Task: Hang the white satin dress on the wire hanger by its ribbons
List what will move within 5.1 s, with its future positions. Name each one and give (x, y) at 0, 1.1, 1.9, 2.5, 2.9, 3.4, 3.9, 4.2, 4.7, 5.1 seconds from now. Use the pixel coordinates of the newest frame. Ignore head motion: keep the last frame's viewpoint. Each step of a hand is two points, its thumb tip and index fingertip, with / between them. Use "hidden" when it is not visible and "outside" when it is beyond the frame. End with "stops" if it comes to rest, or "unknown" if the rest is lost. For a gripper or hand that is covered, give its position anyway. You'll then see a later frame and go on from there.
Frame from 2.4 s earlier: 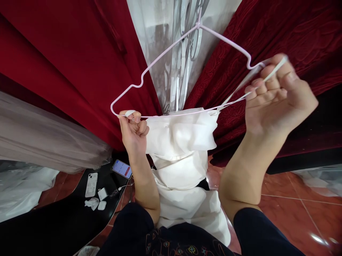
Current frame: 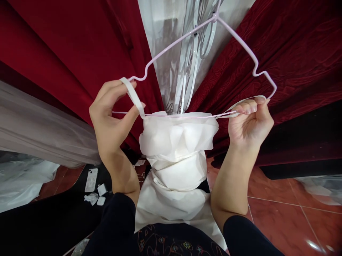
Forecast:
pale pink wire hanger: (199, 71) (196, 70) (200, 70) (209, 70) (204, 70) (201, 69) (194, 69) (200, 69) (202, 68) (208, 69)
white satin dress with ribbons: (178, 169) (181, 170) (183, 172) (185, 170) (184, 170) stops
left hand: (142, 103)/(135, 87) (98, 101)/(118, 112) (108, 98)/(121, 114) (116, 100)/(128, 105) (140, 104)/(151, 109) (114, 96)/(125, 94) (110, 97)/(127, 113) (111, 96)/(126, 114) (115, 95)/(127, 111) (118, 106)/(114, 97)
right hand: (270, 98)/(261, 104) (270, 101)/(261, 105) (275, 73)/(271, 70) (314, 93)/(279, 116) (299, 101)/(270, 118) (290, 96)/(267, 112) (255, 104)/(235, 105) (304, 80)/(282, 69) (290, 89)/(269, 91) (301, 90)/(285, 102)

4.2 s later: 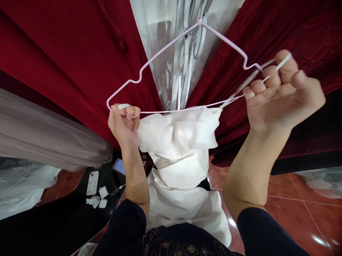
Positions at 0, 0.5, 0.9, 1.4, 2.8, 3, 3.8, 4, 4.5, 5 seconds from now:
pale pink wire hanger: (192, 69) (194, 69) (202, 68) (202, 68) (191, 70) (192, 70) (197, 68) (199, 69) (191, 68) (192, 69)
left hand: (108, 99)/(123, 115) (111, 97)/(124, 113) (115, 109)/(111, 100) (145, 97)/(136, 84) (101, 94)/(113, 110) (101, 93)/(114, 110) (138, 101)/(142, 101) (87, 87)/(104, 78) (101, 103)/(116, 111) (97, 108)/(118, 111)
right hand: (291, 76)/(270, 66) (280, 85)/(260, 87) (290, 85)/(275, 97) (278, 86)/(272, 97) (276, 63)/(267, 65) (283, 87)/(292, 79) (276, 85)/(255, 101) (277, 85)/(258, 98) (256, 91)/(247, 92) (235, 108)/(234, 116)

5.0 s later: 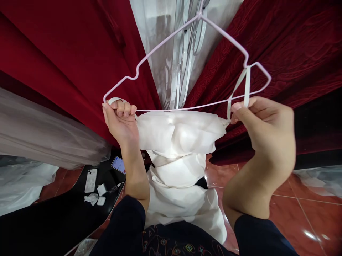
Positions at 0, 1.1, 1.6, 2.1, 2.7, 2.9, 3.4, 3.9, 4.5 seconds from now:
pale pink wire hanger: (191, 66) (208, 65) (201, 65) (196, 66) (192, 66) (186, 66) (179, 65) (185, 69) (195, 68)
white satin dress with ribbons: (180, 169) (177, 167) (177, 165) (176, 164) (177, 166) (177, 164) (177, 167) (177, 180) (180, 171)
left hand: (93, 105)/(115, 109) (114, 102)/(115, 91) (97, 98)/(96, 91) (134, 95)/(130, 82) (102, 87)/(103, 79) (96, 101)/(113, 105) (93, 100)/(114, 114) (91, 103)/(114, 115) (109, 105)/(124, 115)
right hand: (234, 107)/(232, 116) (284, 83)/(265, 96) (269, 86)/(256, 94) (258, 90)/(250, 94) (252, 92)/(243, 98) (247, 94)/(239, 97) (272, 113)/(252, 108) (321, 64)/(268, 61) (247, 111)/(225, 113)

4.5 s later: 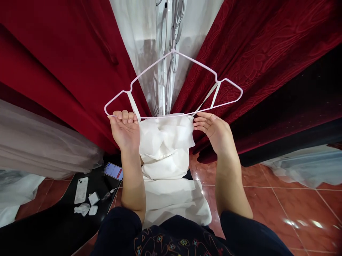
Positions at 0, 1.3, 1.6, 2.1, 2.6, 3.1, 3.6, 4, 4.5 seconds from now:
pale pink wire hanger: (174, 85) (176, 85) (171, 85) (172, 87) (173, 85) (183, 86) (183, 84) (172, 83) (163, 86)
white satin dress with ribbons: (167, 165) (177, 161) (173, 164) (182, 171) (183, 179) (168, 181) (173, 169) (167, 167) (173, 161)
left hand: (106, 113)/(120, 121) (109, 114)/(121, 116) (113, 116)/(117, 109) (126, 119)/(122, 107) (128, 129)/(134, 115) (123, 131)/(124, 128) (83, 107)/(80, 93) (103, 116)/(109, 107) (106, 109)/(120, 120)
right hand: (211, 115)/(199, 117) (220, 95)/(216, 105) (215, 96)/(211, 106) (218, 97)/(210, 109) (224, 100)/(217, 109) (230, 100)/(224, 108) (226, 101)/(226, 106) (212, 105)/(212, 110) (210, 111)/(207, 118)

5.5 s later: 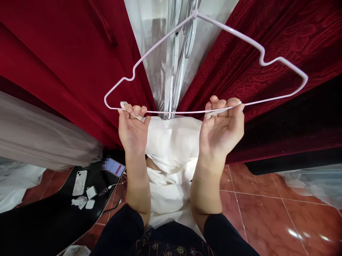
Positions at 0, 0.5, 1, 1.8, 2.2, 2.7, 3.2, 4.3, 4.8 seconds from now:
pale pink wire hanger: (198, 68) (203, 71) (196, 73) (179, 67) (188, 68) (185, 70) (185, 68) (192, 72) (193, 74)
white satin dress with ribbons: (171, 167) (168, 170) (160, 164) (173, 160) (177, 164) (179, 168) (172, 162) (165, 177) (166, 183)
left hand: (119, 105)/(132, 113) (111, 110)/(106, 103) (127, 90)/(138, 75) (110, 101)/(128, 110) (115, 101)/(127, 110) (112, 100)/(126, 112) (118, 104)/(131, 115) (101, 105)/(112, 100) (103, 118)/(101, 108)
right hand: (244, 103)/(229, 107) (241, 102)/(228, 114) (226, 102)/(219, 112) (236, 111)/(236, 100) (289, 100)/(305, 83) (275, 81)/(277, 67) (253, 122)/(247, 122) (222, 112)/(203, 126) (226, 115)/(206, 129)

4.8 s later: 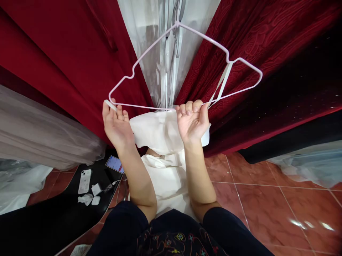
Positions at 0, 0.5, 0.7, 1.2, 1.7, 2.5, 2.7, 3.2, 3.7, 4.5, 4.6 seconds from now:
pale pink wire hanger: (182, 69) (169, 69) (171, 69) (163, 70) (160, 70) (170, 71) (175, 69) (182, 68) stops
white satin dress with ribbons: (165, 160) (167, 165) (170, 164) (172, 156) (171, 157) (171, 158) (167, 157) stops
left hand: (108, 110)/(107, 101) (130, 107)/(135, 101) (132, 107)/(138, 103) (130, 103)/(141, 109) (131, 102)/(142, 109) (134, 102)/(142, 110) (136, 102)/(144, 110) (146, 112)/(147, 104) (104, 111)/(108, 111) (124, 83)/(125, 84) (112, 89)/(117, 89)
right hand: (210, 100)/(195, 114) (203, 103)/(187, 115) (205, 102)/(189, 114) (196, 101)/(185, 108) (210, 101)/(209, 99) (290, 91)/(277, 80) (221, 104)/(215, 101) (221, 93)/(207, 105) (224, 88)/(208, 102) (220, 90)/(207, 103) (217, 91)/(205, 103)

